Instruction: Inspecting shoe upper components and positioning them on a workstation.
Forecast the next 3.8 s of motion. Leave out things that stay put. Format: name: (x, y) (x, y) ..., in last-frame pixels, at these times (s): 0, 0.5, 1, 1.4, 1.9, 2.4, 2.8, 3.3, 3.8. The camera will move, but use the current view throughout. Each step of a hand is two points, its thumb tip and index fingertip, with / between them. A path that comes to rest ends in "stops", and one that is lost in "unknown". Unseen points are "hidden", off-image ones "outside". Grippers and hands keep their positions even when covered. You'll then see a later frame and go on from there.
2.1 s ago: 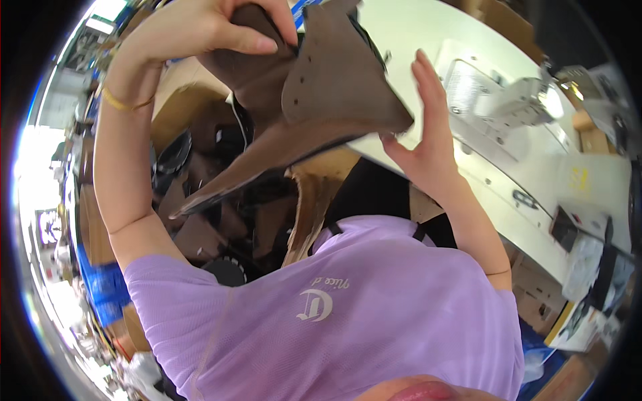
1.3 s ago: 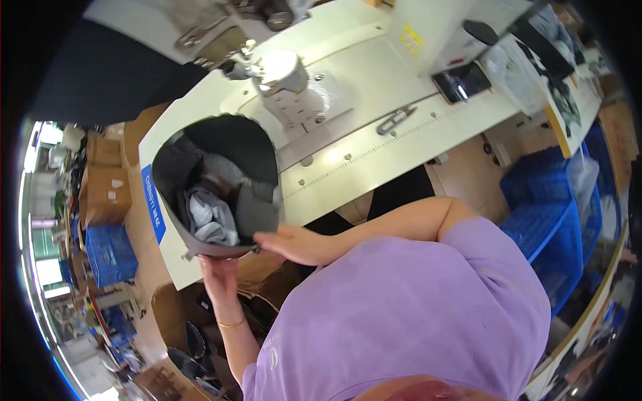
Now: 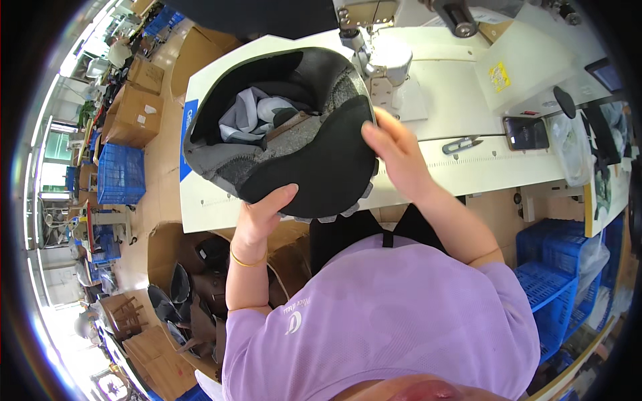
brown shoe upper with black and grey lining: (284, 135) (288, 101) (290, 99) (293, 102) (293, 83) (289, 77) (282, 81) (274, 97) (291, 113)
left hand: (289, 189)/(303, 170) (275, 133)/(284, 112) (265, 124)/(276, 104) (273, 133)/(285, 107) (283, 112)/(291, 84) (297, 96)/(305, 77) (311, 94)/(312, 77) (336, 91)/(329, 74) (380, 138)/(369, 119)
right hand: (366, 118)/(357, 121) (365, 115)/(359, 125) (356, 115)/(348, 124) (365, 120)/(348, 129) (366, 90)/(348, 102) (368, 82)/(347, 92) (372, 78)/(354, 88) (370, 78)/(355, 88) (375, 80)/(357, 91)

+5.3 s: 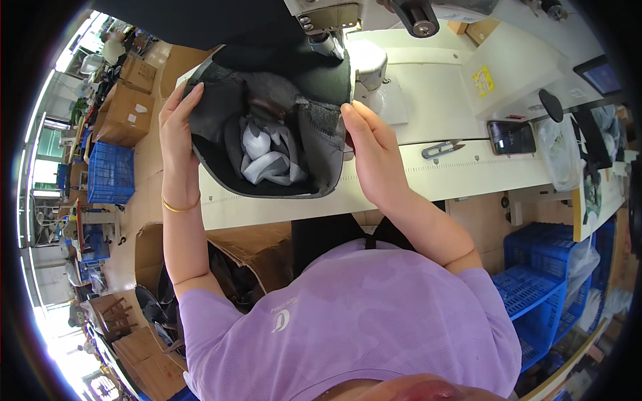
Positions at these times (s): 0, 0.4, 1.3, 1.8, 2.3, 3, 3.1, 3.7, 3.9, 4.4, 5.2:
brown shoe upper with black and grey lining: (273, 120) (273, 113) (274, 103) (259, 106) (224, 167) hidden hidden hidden hidden hidden hidden
brown shoe upper with black and grey lining: hidden hidden hidden hidden hidden hidden hidden (218, 278) (175, 275) (215, 198) (255, 124)
left hand: (198, 88)/(207, 73) (195, 89)/(204, 75) (197, 82)/(207, 69) (192, 79)/(199, 72) (158, 166)/(161, 149) (225, 266)/(212, 276) (272, 286)/(259, 290) (201, 291)/(208, 298) (135, 287)/(147, 280) (167, 135)/(183, 136) (264, 165)/(261, 146)
right hand: (347, 112)/(333, 127) (357, 85)/(346, 107) (357, 86)/(343, 102) (341, 97)/(327, 108) (304, 153)/(293, 158) (312, 182)/(305, 185) (306, 187)/(300, 191) (281, 221)/(276, 221) (258, 229)/(241, 210) (289, 194)/(280, 181) (338, 144)/(332, 151)

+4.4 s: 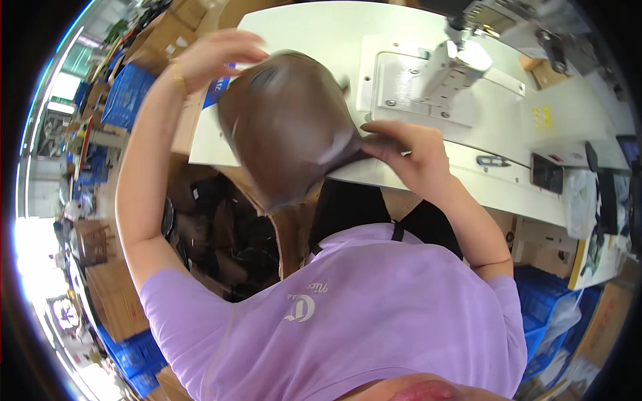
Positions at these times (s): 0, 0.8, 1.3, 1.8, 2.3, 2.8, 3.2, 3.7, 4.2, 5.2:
brown shoe upper with black and grey lining: (287, 125) (367, 68) (391, 56) (394, 53) (396, 49) (396, 41) (397, 37) (392, 44) (386, 59) (376, 67)
left hand: (252, 43)/(264, 54) (360, 110)/(362, 91) (375, 74)/(378, 56) (367, 67)/(369, 45) (376, 78)/(380, 48) (394, 66)/(393, 39) (416, 66)/(409, 41) (429, 62)/(423, 49) (458, 97)/(449, 76) outside
right hand: (377, 147)/(372, 131) (439, 120)/(427, 124) (458, 102)/(444, 106) (458, 97)/(440, 101) (461, 93)/(441, 103) (464, 81)/(440, 84) (467, 79)/(447, 83) (466, 74)/(446, 82) (473, 75)/(455, 78) (455, 88)/(426, 83)

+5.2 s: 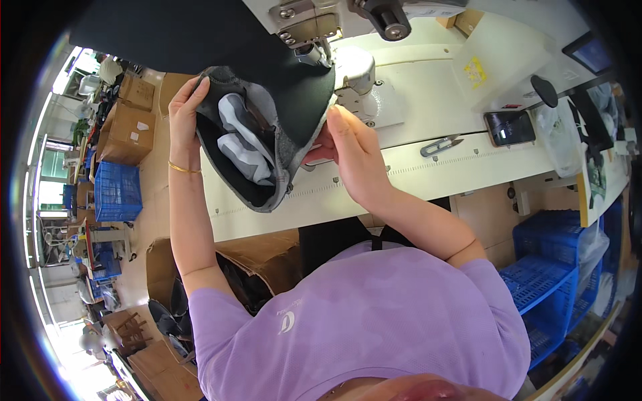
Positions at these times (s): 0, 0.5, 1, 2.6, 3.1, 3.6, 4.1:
left hand: (206, 82)/(214, 76) (188, 102)/(192, 97) (186, 108)/(189, 101) (138, 36)/(134, 35) (279, 291)/(267, 301) (274, 299)/(274, 302) (235, 310)/(217, 311)
right hand: (334, 111)/(308, 121) (343, 115)/(323, 109) (348, 100)/(328, 102) (356, 141)/(339, 134) (338, 158)/(326, 161) (316, 185)/(307, 189) (300, 210)/(295, 215)

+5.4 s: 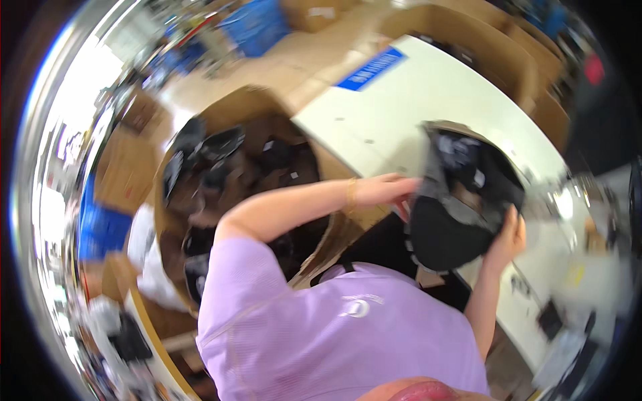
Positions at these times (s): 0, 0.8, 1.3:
brown shoe upper with black and grey lining: (461, 195) (485, 160) (517, 168)
left hand: (418, 183)/(428, 201) (453, 188)/(461, 181) (495, 161)/(504, 141)
right hand: (513, 208)/(505, 208) (514, 228)/(503, 228) (532, 233)/(521, 238)

